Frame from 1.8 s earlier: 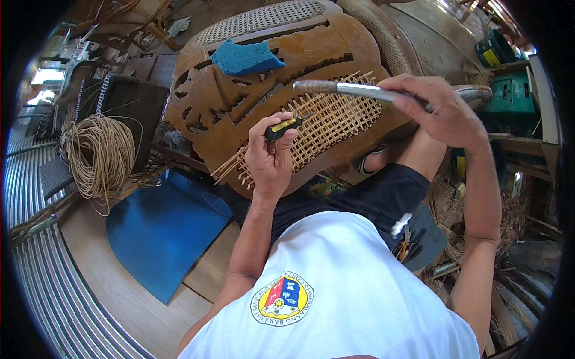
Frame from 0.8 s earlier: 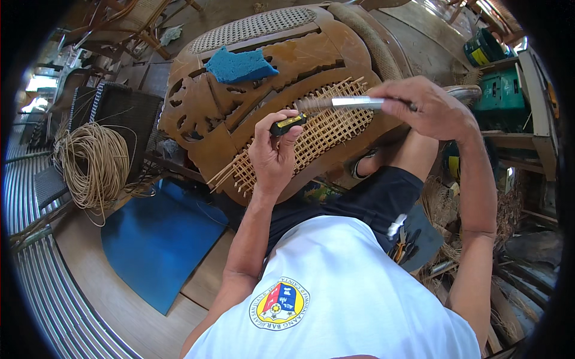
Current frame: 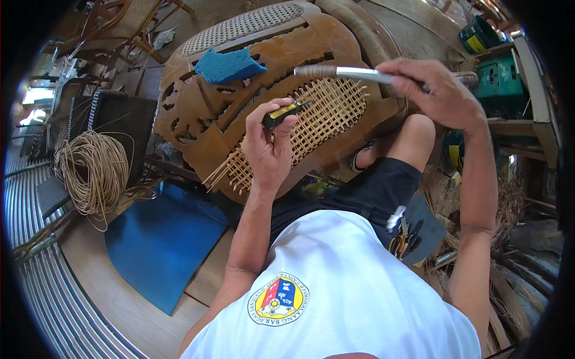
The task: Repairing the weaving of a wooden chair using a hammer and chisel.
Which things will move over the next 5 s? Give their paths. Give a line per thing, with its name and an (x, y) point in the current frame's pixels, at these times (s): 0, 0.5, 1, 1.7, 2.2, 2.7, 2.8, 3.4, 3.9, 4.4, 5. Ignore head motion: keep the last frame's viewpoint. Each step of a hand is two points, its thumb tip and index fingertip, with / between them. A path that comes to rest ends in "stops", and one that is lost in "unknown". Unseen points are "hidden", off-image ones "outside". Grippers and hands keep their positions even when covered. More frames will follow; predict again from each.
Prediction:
black and yellow screwdriver: (285, 112) (290, 107) (303, 99) (307, 94) (311, 89) (297, 92) (250, 111) (222, 158) (274, 128) (284, 128) (292, 141)
metal rod hammer with wrapped end: (361, 74) (371, 68) (379, 66) (377, 69) (381, 58) (394, 54) (401, 41) (396, 132) (368, 115) (387, 127) (374, 147)
left hand: (296, 117)/(281, 103) (300, 112)/(284, 99) (309, 104)/(296, 90) (315, 97)/(303, 84) (323, 92)/(310, 78) (301, 98)/(285, 85) (256, 115)/(238, 105) (226, 164)/(206, 153) (286, 135)/(271, 119) (298, 134)/(283, 119) (303, 143)/(289, 130)
right hand: (394, 83)/(382, 70) (397, 76)/(387, 66) (405, 72)/(396, 60) (403, 71)/(394, 60) (408, 68)/(399, 56) (422, 66)/(411, 55) (446, 63)/(433, 44) (423, 143)/(414, 129) (398, 132)/(388, 118) (418, 132)/(404, 117) (406, 152)/(391, 137)

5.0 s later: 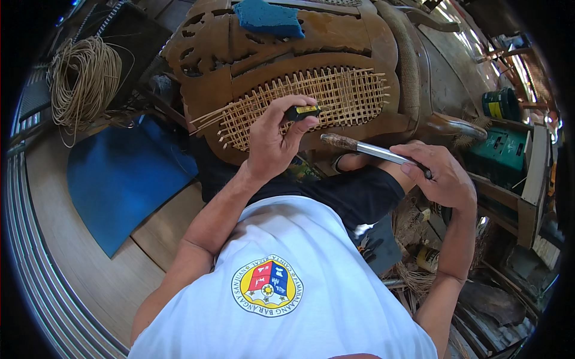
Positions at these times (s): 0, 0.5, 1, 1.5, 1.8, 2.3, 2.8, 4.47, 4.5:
black and yellow screwdriver: (304, 112) (308, 113) (312, 109) (301, 101) (269, 88) (318, 100) (288, 99) (310, 103) (306, 101)
metal rod hammer with wrapped end: (377, 152) (372, 149) (377, 136) (386, 152) (406, 135) (386, 127) (405, 127) stops
left hand: (314, 119)/(306, 101) (316, 122)/(309, 104) (319, 120)/(312, 101) (309, 111)/(298, 92) (274, 96)/(259, 79) (324, 110)/(317, 92) (294, 108)/(281, 90) (316, 113)/(305, 94) (316, 111)/(305, 92)
right hand: (406, 168)/(397, 150) (401, 167)/(389, 148) (407, 160)/(397, 138) (415, 166)/(405, 147) (431, 159)/(425, 141) (414, 151)/(407, 132) (432, 151)/(424, 130) stops

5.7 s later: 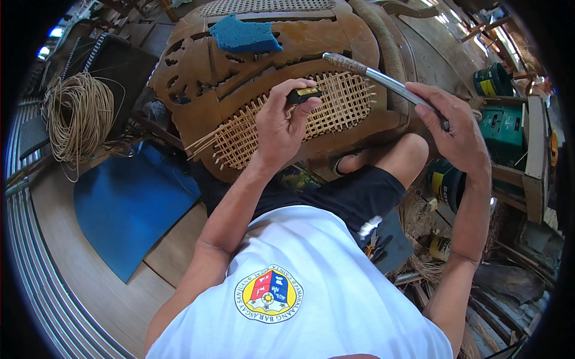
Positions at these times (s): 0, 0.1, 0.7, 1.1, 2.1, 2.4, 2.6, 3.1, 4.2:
black and yellow screwdriver: (305, 94) (307, 94) (316, 91) (324, 87) (319, 141) (258, 122) (280, 105) (289, 106) (273, 102)
metal rod hammer with wrapped end: (390, 83) (385, 81) (389, 98) (390, 97) (380, 134) (396, 114) (384, 94) (379, 87) (374, 81)
right hand: (417, 111)/(408, 89) (416, 107)/(406, 85) (416, 111)/(407, 93) (418, 111)/(409, 94) (410, 152)/(400, 134) (424, 137)/(418, 116) (414, 117)/(408, 96) (410, 114)/(403, 95) (405, 105)/(396, 86)

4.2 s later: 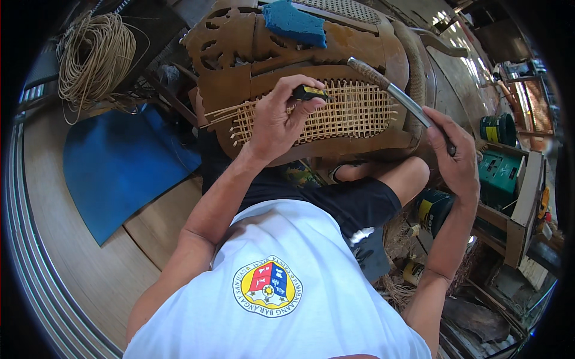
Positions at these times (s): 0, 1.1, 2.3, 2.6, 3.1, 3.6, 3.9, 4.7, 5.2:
black and yellow screwdriver: (312, 92) (261, 93) (232, 93) (195, 103) (267, 103) (272, 103) (281, 100) (254, 102) (251, 104)
metal rod hammer with wrapped end: (406, 101) (414, 116) (449, 134) (437, 171) (368, 129) (353, 128) (372, 107) (348, 126) (352, 117)
left hand: (322, 104)/(315, 85) (265, 99)/(254, 83) (228, 100)/(216, 86) (184, 110)/(176, 98) (271, 112)/(262, 93) (279, 114)/(270, 93) (289, 109)/(283, 90) (262, 112)/(253, 93) (260, 113)/(250, 94)
right hand: (428, 130)/(423, 112) (435, 150)/(433, 130) (448, 174)/(450, 153) (439, 208)/(441, 188) (391, 159)/(388, 138) (384, 149)/(380, 128) (395, 138)/(392, 118) (380, 140)/(373, 120) (385, 137)/(377, 117)

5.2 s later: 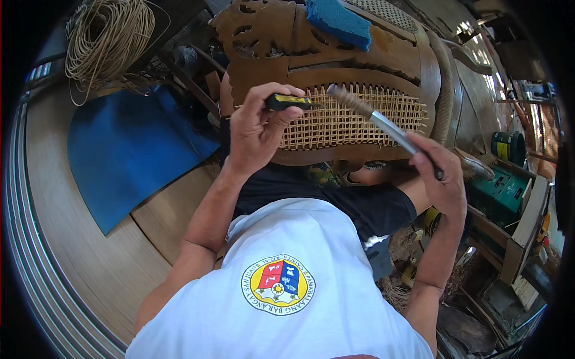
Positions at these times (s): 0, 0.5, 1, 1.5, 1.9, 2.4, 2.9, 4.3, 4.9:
black and yellow screwdriver: (291, 101) (287, 101) (277, 101) (289, 107) (310, 113) (305, 101) (297, 102) (301, 117) (292, 126)
metal rod hammer with wrapped end: (389, 127) (391, 114) (395, 122) (451, 167) (407, 138) (428, 132) (400, 127) (400, 137) (412, 167)
left hand: (299, 113)/(291, 91) (294, 112)/(286, 90) (284, 112)/(273, 88) (287, 115)/(277, 94) (316, 125)/(309, 101) (311, 112)/(300, 90) (305, 113)/(295, 90) (305, 127)/(293, 106) (298, 136)/(284, 114)
right hand: (418, 153)/(413, 132) (418, 146)/(413, 124) (424, 155)/(420, 133) (454, 202)/(458, 186) (424, 170)/(424, 154) (437, 169)/(439, 151) (414, 161)/(414, 143) (420, 165)/(420, 147) (432, 199)/(434, 182)

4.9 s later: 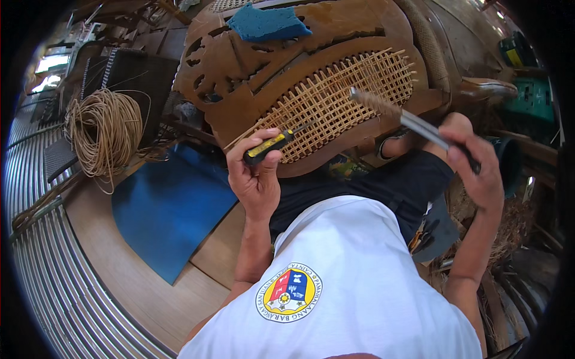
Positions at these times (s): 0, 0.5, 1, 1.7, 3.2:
black and yellow screwdriver: (271, 145) (285, 144) (297, 142) (310, 136) (299, 141)
metal rod hammer with wrapped end: (418, 126) (386, 163) (393, 160) (393, 159) (452, 118)
left hand: (281, 151)/(260, 138) (289, 153)/(272, 139) (308, 151)/(289, 136) (322, 145)/(303, 130) (328, 138)/(317, 135)
right hand: (454, 153)/(448, 133) (418, 179)/(409, 162) (426, 177)/(416, 160) (426, 171)/(418, 157) (449, 144)/(452, 125)

